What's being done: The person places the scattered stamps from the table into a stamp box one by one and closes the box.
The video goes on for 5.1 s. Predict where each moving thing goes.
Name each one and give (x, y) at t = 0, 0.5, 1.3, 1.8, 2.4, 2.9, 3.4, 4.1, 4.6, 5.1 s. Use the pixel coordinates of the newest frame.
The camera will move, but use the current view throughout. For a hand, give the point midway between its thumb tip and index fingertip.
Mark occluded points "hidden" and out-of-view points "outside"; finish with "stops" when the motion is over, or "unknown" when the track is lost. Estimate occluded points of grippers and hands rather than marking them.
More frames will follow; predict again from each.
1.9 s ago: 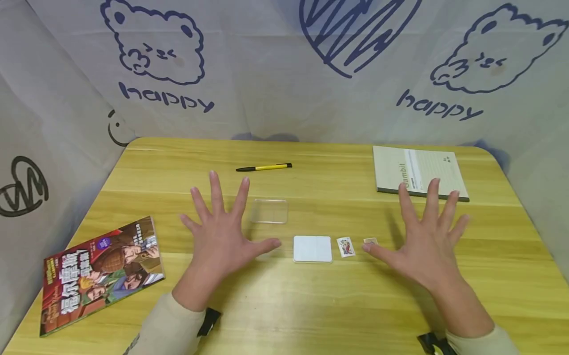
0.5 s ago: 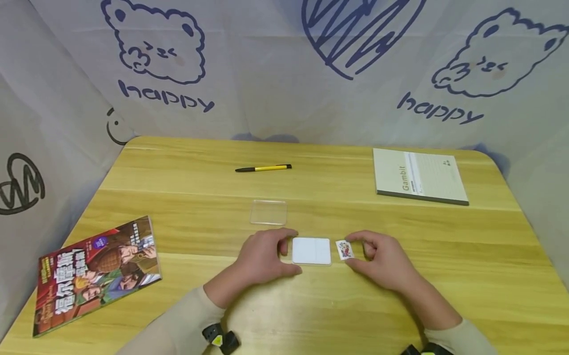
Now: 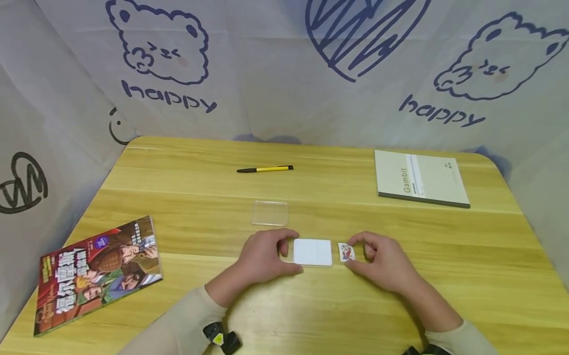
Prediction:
white stamp with red picture: (347, 252) (339, 251) (308, 252) stops
right hand: (341, 250) (334, 250) (306, 250) (304, 250) (311, 246) (347, 246) (366, 246) (364, 251) (366, 253) (365, 256)

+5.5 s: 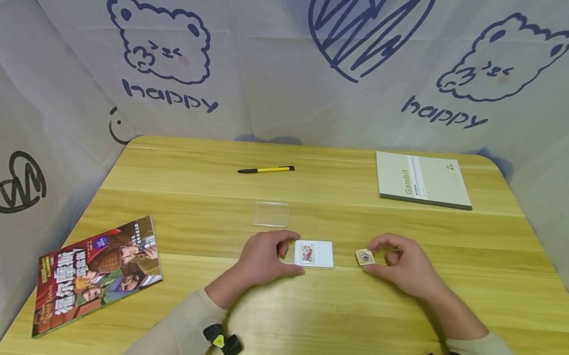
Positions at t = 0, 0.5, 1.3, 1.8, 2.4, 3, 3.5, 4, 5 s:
tan stamp with dark round emblem: (365, 257) (341, 255) (327, 253) stops
clear plastic box lid: (271, 214) (271, 214) (271, 214) (271, 214) (271, 214) (271, 214) (271, 214) (271, 216) (301, 232)
right hand: (360, 255) (339, 254) (325, 252) stops

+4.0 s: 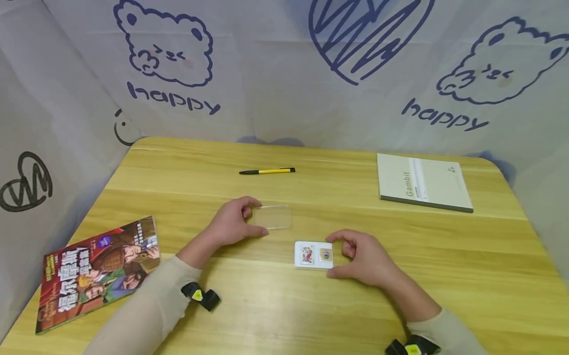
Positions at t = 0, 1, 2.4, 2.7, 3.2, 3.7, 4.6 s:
clear plastic box lid: (272, 217) (301, 233) (313, 252) stops
left hand: (264, 217) (290, 234) (302, 250) stops

